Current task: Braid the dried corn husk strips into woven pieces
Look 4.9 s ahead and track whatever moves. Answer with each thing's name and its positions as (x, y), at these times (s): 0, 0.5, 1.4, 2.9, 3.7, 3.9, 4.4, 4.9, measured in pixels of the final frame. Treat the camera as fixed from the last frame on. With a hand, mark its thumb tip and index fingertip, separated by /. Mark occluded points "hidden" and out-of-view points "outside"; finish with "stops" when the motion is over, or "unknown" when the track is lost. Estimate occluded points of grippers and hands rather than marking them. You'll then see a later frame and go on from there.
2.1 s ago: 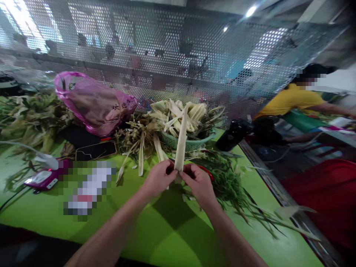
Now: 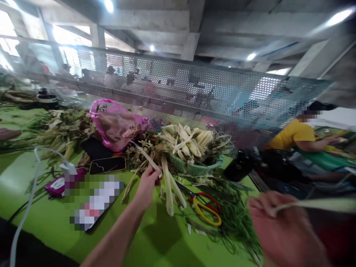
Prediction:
bunch of pale corn husk strips: (149, 159) (183, 175) (190, 181) (187, 181) (169, 169) (153, 158) (164, 163) (183, 171)
left hand: (162, 170)/(161, 171) (186, 188)/(185, 193) (191, 196)/(187, 202) (186, 197)/(185, 196) (175, 178)/(172, 178) (160, 167)/(158, 168) (174, 177)/(167, 179) (183, 190)/(184, 186)
right hand: (262, 196)/(259, 207) (185, 195)/(187, 195) (193, 194)/(194, 197) (189, 195)/(189, 196) (192, 198)/(193, 200) (186, 197)/(188, 202) (184, 199)/(184, 202) (189, 194)/(189, 197)

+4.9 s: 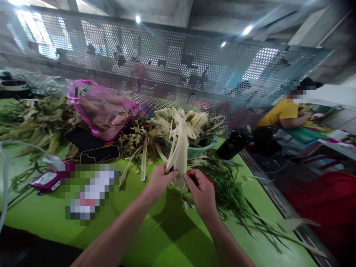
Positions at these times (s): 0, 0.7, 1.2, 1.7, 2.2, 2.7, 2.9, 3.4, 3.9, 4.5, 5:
bunch of pale corn husk strips: (179, 154) (186, 159) (184, 159) (184, 159) (156, 154) (143, 145) (162, 151) (177, 157) (181, 160) stops
left hand: (179, 172)/(180, 169) (181, 178)/(184, 172) (182, 178)/(185, 174) (180, 173)/(180, 170) (152, 158)/(151, 155) (155, 152)/(158, 159) (171, 162)/(173, 163) (184, 180)/(180, 171) (184, 179)/(184, 177) (183, 178)/(184, 175) (184, 178)/(184, 174)
right hand: (185, 175)/(185, 178) (184, 177)/(184, 177) (183, 178)/(181, 176) (182, 178)/(182, 175) (238, 176)/(240, 181) (261, 167)/(263, 167) (199, 174)/(199, 165) (178, 187)/(178, 170) (180, 183)/(182, 168) (184, 179)/(184, 180) (183, 180)/(184, 180)

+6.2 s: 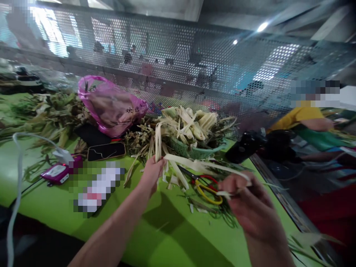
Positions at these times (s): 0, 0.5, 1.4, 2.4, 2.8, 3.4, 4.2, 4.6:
bunch of pale corn husk strips: (164, 154) (152, 142) (176, 159) (178, 156) (178, 157) (167, 158) stops
left hand: (168, 161)/(163, 161) (164, 153)/(163, 153) (187, 167)/(191, 168) (187, 166)/(191, 171) (182, 163)/(187, 164) (177, 159)/(176, 160) stops
right hand: (242, 186)/(242, 190) (247, 177)/(247, 175) (187, 183)/(187, 189) (180, 186)/(179, 186) (179, 189)/(178, 190) (175, 199)/(177, 189) (178, 193)/(175, 187) (178, 190)/(178, 180)

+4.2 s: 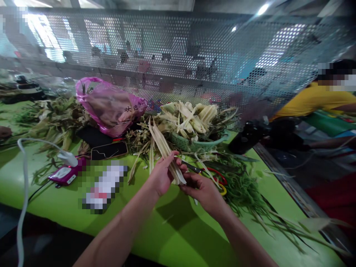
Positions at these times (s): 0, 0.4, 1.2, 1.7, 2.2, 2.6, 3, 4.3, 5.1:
bunch of pale corn husk strips: (167, 152) (168, 152) (169, 150) (173, 147) (172, 152) (170, 153) (170, 153) (188, 163) (196, 167)
left hand: (175, 153)/(178, 154) (177, 154)/(180, 155) (178, 154)/(180, 154) (182, 157)/(184, 157) (180, 156)/(182, 156) (176, 153)/(177, 155) (173, 151)/(177, 155) (198, 171)/(197, 180) (198, 176)/(200, 188)
right hand: (180, 187)/(178, 181) (181, 184)/(180, 174) (188, 177)/(183, 181) (181, 181)/(178, 180) (181, 182)/(181, 182) (180, 184)/(180, 186) (176, 185)/(179, 185) (203, 169)/(205, 167) (220, 166)/(218, 167)

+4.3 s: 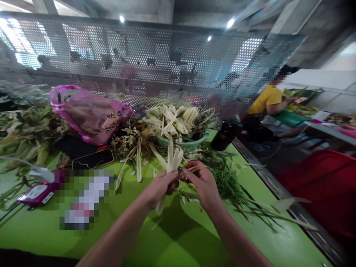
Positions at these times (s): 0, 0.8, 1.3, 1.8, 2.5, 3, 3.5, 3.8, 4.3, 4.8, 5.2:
bunch of pale corn husk strips: (172, 165) (179, 167) (174, 174) (175, 165) (183, 170) (190, 172) (191, 173) (172, 156) (161, 148) stops
thin green tying strip: hidden hidden hidden hidden hidden hidden hidden hidden hidden (190, 180) (209, 194)
left hand: (180, 171)/(181, 180) (181, 176)/(185, 188) (185, 180)/(184, 187) (180, 175)/(178, 180) (182, 178)/(182, 171) (184, 177)/(184, 177) unknown
right hand: (185, 168)/(187, 166) (199, 164)/(198, 165) (183, 173)/(180, 174) (214, 157)/(213, 157) (182, 180)/(178, 171) (187, 172)/(187, 175) (185, 173)/(186, 174) (203, 159)/(201, 152) (202, 180)/(197, 178) (194, 188)/(189, 188) (218, 191)/(220, 190)

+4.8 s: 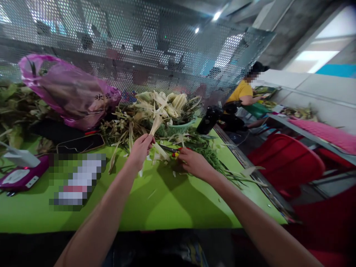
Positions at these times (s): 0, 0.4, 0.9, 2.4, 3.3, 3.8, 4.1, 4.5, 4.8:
bunch of pale corn husk strips: (154, 128) (154, 127) (156, 128) (164, 153) (160, 140) (175, 160) (159, 139) (161, 140) (170, 156)
thin green tying strip: (181, 157) (197, 164) (258, 151) (171, 147) (164, 148) (173, 151) (168, 139) (161, 149) (170, 150)
left hand: (154, 136)/(154, 143) (154, 136)/(154, 144) (157, 137)/(157, 145) (163, 151)/(163, 158) (160, 143)/(160, 149) (172, 158)/(173, 163) (162, 140)/(164, 146) (158, 144)/(159, 150) (170, 158)/(171, 162)
right hand: (184, 163)/(180, 164) (205, 160)/(206, 160) (284, 154)/(287, 145) (178, 147)/(177, 150) (168, 153)/(166, 156) (175, 147)/(175, 149) (171, 145)/(171, 150) (165, 153)/(163, 158) (173, 146)/(171, 149)

